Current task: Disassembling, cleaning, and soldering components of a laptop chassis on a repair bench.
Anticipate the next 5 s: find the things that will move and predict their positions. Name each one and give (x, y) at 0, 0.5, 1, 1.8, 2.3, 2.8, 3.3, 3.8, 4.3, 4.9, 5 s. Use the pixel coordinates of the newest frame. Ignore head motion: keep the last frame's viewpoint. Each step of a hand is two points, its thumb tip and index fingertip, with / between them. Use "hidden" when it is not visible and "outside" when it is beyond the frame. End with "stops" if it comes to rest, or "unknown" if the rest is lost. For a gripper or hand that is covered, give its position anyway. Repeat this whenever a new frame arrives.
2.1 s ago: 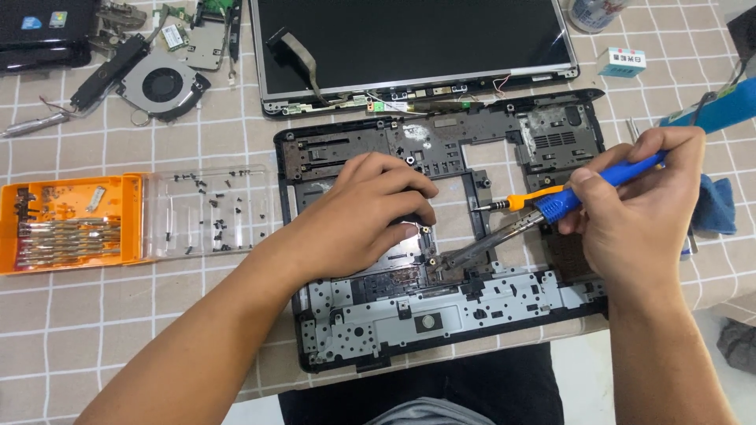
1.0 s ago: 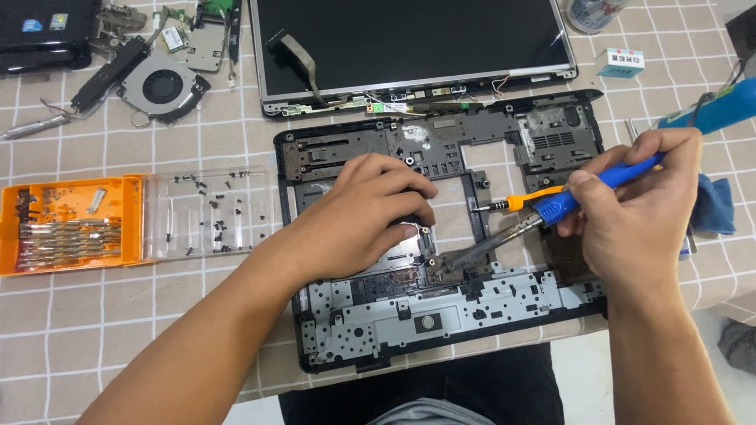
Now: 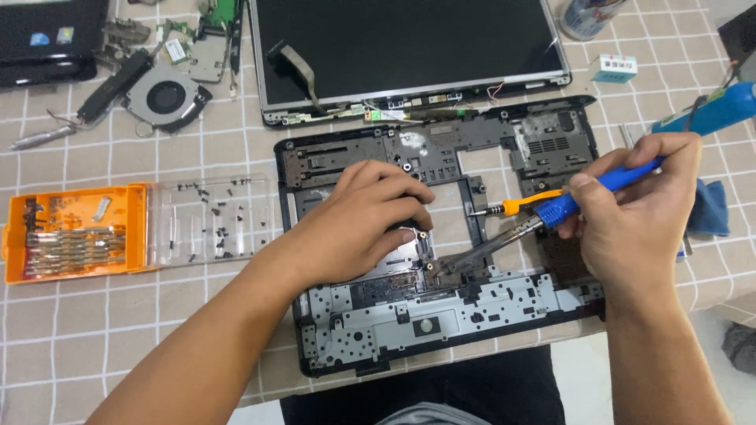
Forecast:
blue-handled soldering iron: (558, 210) outside outside outside outside outside outside outside outside outside outside
left hand: (412, 240)/(428, 232) (422, 238)/(435, 235) (425, 234)/(434, 231) (444, 223)/(430, 228) unknown
right hand: (582, 171)/(641, 160) outside outside outside outside outside outside outside outside outside outside

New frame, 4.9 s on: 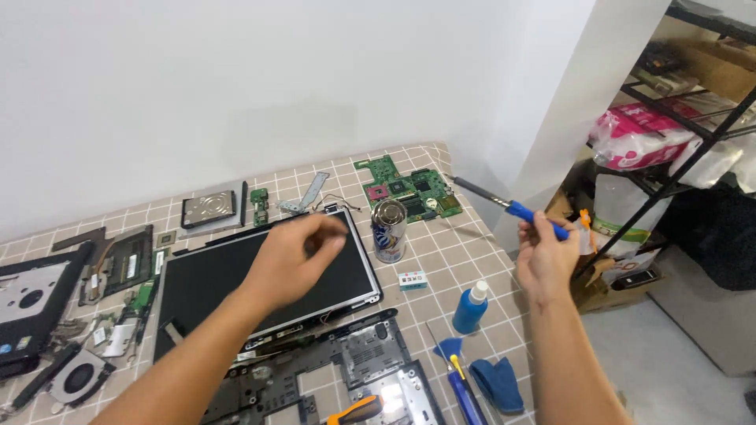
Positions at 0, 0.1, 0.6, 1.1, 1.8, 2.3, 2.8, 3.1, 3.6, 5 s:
blue-handled soldering iron: (520, 211) (506, 217) (499, 220) (500, 216) (482, 212) (480, 211) (465, 213) (461, 213) (459, 211) (420, 224)
metal coil soldering iron holder: (389, 213) (389, 213) (388, 211) (383, 186) (399, 166) (397, 172) (392, 167) (393, 167) (417, 181) (393, 211)
left hand: (338, 242)/(343, 233) (362, 207)/(364, 204) (372, 200)/(373, 203) (385, 182)/(381, 186) (386, 168)/(389, 175) (391, 179)/(394, 185) (384, 176)/(389, 185) (387, 176)/(391, 183) (405, 185)/(408, 190) (383, 223)/(386, 228)
right hand: (538, 211)/(555, 218) (522, 218)/(538, 227) (516, 221)/(533, 231) (520, 215)/(536, 223) (501, 225)/(521, 223) (497, 227)/(517, 224) (481, 233)/(496, 240) (477, 234)/(489, 241) (477, 235)/(479, 238) (466, 241)/(455, 205)

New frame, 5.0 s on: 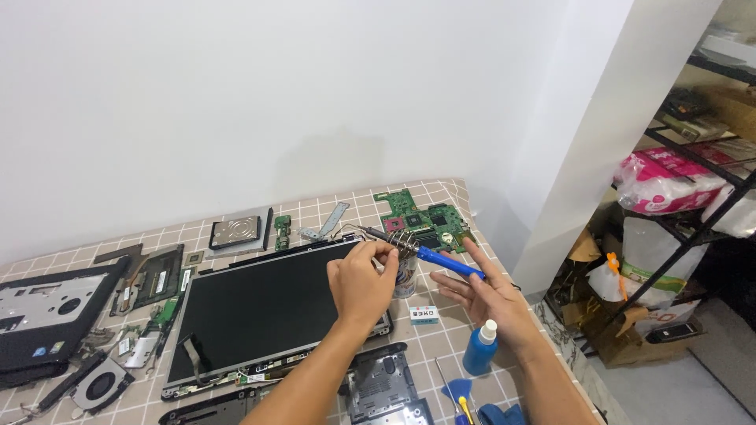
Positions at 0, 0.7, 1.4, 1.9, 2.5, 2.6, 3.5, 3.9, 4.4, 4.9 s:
blue spray bottle: (481, 349) (481, 349) (481, 349) (481, 349) (481, 349) (481, 349) (475, 420) outside outside outside
left hand: (391, 252)/(394, 257) (392, 256)/(393, 254) (379, 272)/(383, 266) (274, 399)/(269, 401) outside outside outside outside outside outside
right hand: (470, 274)/(463, 239) (475, 271)/(476, 245) (484, 272)/(488, 242) (628, 275)/(596, 241) outside outside (474, 414)/(465, 334) outside outside outside

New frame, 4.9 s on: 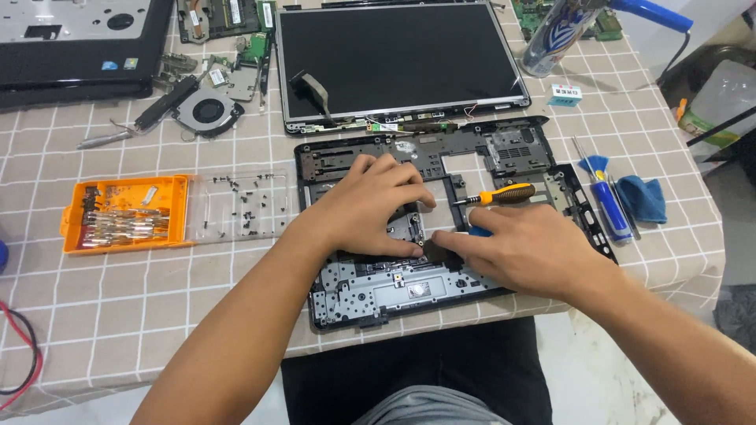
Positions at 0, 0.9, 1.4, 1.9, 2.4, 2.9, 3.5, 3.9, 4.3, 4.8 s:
blue spray bottle: (477, 231) (477, 234) (659, 141) (685, 141) (680, 147) stops
blue cleaning cloth: (643, 198) (643, 198) (643, 198) (643, 198) (636, 200) (455, 249) (428, 254) (452, 250) (420, 252) (425, 251)
left hand: (420, 256)/(428, 209) (413, 250)/(430, 212) (421, 245)/(435, 217) (421, 246)/(434, 213) (423, 244)/(434, 212) (415, 241)/(432, 213) (405, 244)/(427, 212) stops
right hand: (467, 253)/(442, 244) (467, 250)/(443, 239) (678, 132)/(703, 97) (710, 118)/(731, 105) (642, 193)/(669, 172) (471, 244)/(466, 237) (422, 252)/(427, 243) (452, 234)/(452, 231) (430, 252)/(430, 248) (431, 251)/(429, 245)

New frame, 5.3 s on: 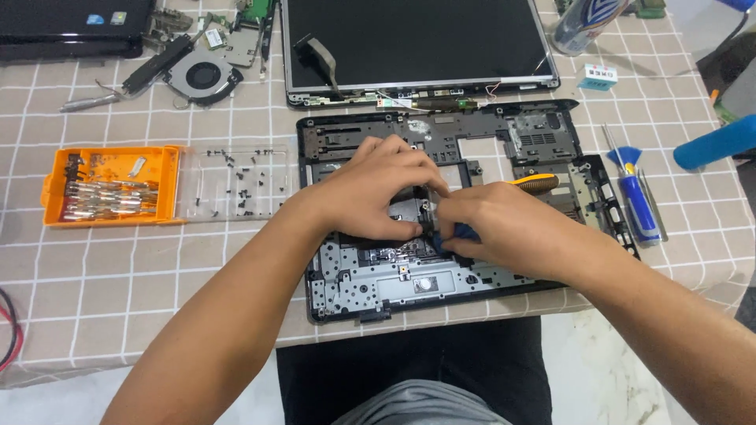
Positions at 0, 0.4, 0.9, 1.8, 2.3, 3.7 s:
blue cleaning cloth: (454, 236) (448, 237) (455, 238) (626, 203) (728, 211) (697, 196)
left hand: (417, 231)/(442, 200) (418, 232)/(440, 199) (417, 231)/(440, 199) (425, 229)/(451, 199) (433, 230)/(458, 198) (424, 315)/(411, 256)
right hand: (455, 247)/(444, 239) (453, 245)/(446, 240) (458, 239)/(453, 230) (649, 167)/(636, 169) outside (647, 213)/(662, 198)

